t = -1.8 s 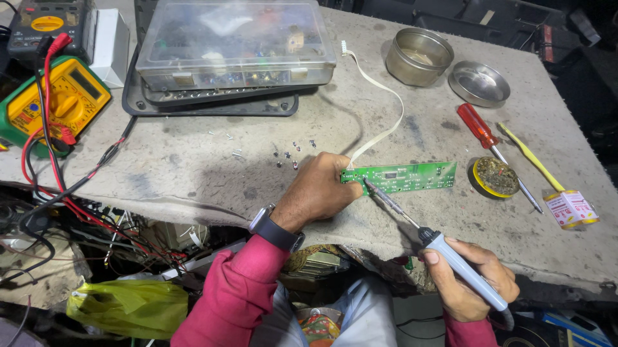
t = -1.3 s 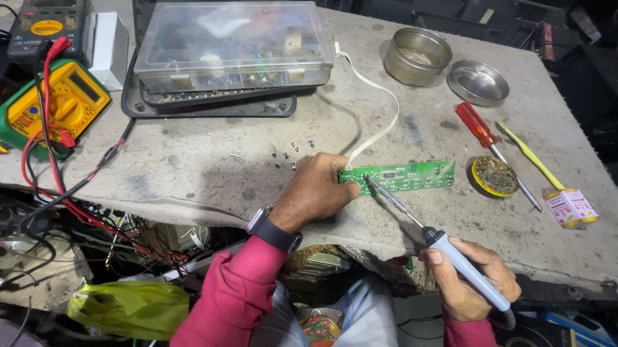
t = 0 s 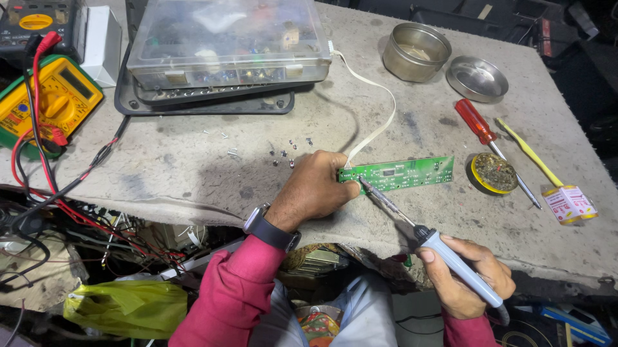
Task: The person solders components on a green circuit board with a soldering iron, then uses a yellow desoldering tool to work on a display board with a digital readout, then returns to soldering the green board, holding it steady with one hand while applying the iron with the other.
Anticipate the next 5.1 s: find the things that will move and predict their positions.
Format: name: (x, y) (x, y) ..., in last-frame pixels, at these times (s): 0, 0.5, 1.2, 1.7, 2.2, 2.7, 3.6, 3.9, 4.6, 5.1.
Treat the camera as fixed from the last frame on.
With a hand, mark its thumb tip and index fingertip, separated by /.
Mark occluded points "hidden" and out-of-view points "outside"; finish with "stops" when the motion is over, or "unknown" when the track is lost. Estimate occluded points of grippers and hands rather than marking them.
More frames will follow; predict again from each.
soldering iron with blue-grey handle: (431, 240) (431, 240) (430, 240) (428, 240) (437, 238) (436, 239) (437, 239) (449, 227) (541, 224) (450, 233)
right hand: (426, 249)/(448, 238) (425, 248)/(447, 238) (426, 250)/(449, 239) (429, 252)/(446, 238) (439, 249)/(456, 237) (438, 251)/(456, 240) (437, 250)/(455, 239) (452, 248)/(462, 229) (529, 250)/(549, 234) (457, 241)/(467, 236)

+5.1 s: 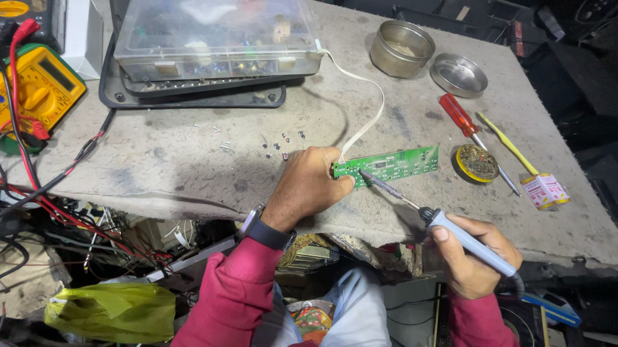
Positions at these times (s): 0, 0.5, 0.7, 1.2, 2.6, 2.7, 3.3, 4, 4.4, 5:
soldering iron with blue-grey handle: (436, 220) (439, 217) (440, 217) (450, 215) (456, 180) (490, 183) (511, 239) (422, 219) stops
left hand: (350, 181)/(336, 175) (350, 184)/(343, 175) (350, 185)/(346, 172) (349, 185)/(345, 174) (349, 184)/(347, 170) (350, 185)/(347, 169) (346, 182)/(351, 148) (343, 178)/(352, 142) (343, 179)/(347, 138) (340, 179)/(339, 136)
right hand: (443, 227)/(452, 222) (445, 229)/(453, 216) (446, 230)/(453, 217) (457, 229)/(462, 218) (493, 208)/(479, 193) (515, 217)/(510, 197) (528, 258)/(529, 245) (425, 235)/(433, 221) stops

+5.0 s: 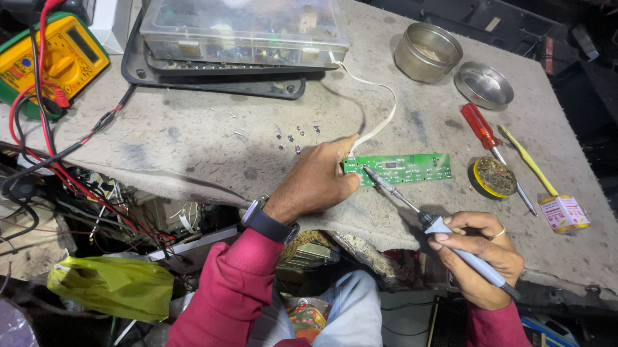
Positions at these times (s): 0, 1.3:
soldering iron with blue-grey handle: (436, 226) outside
right hand: (437, 247)/(443, 235) outside

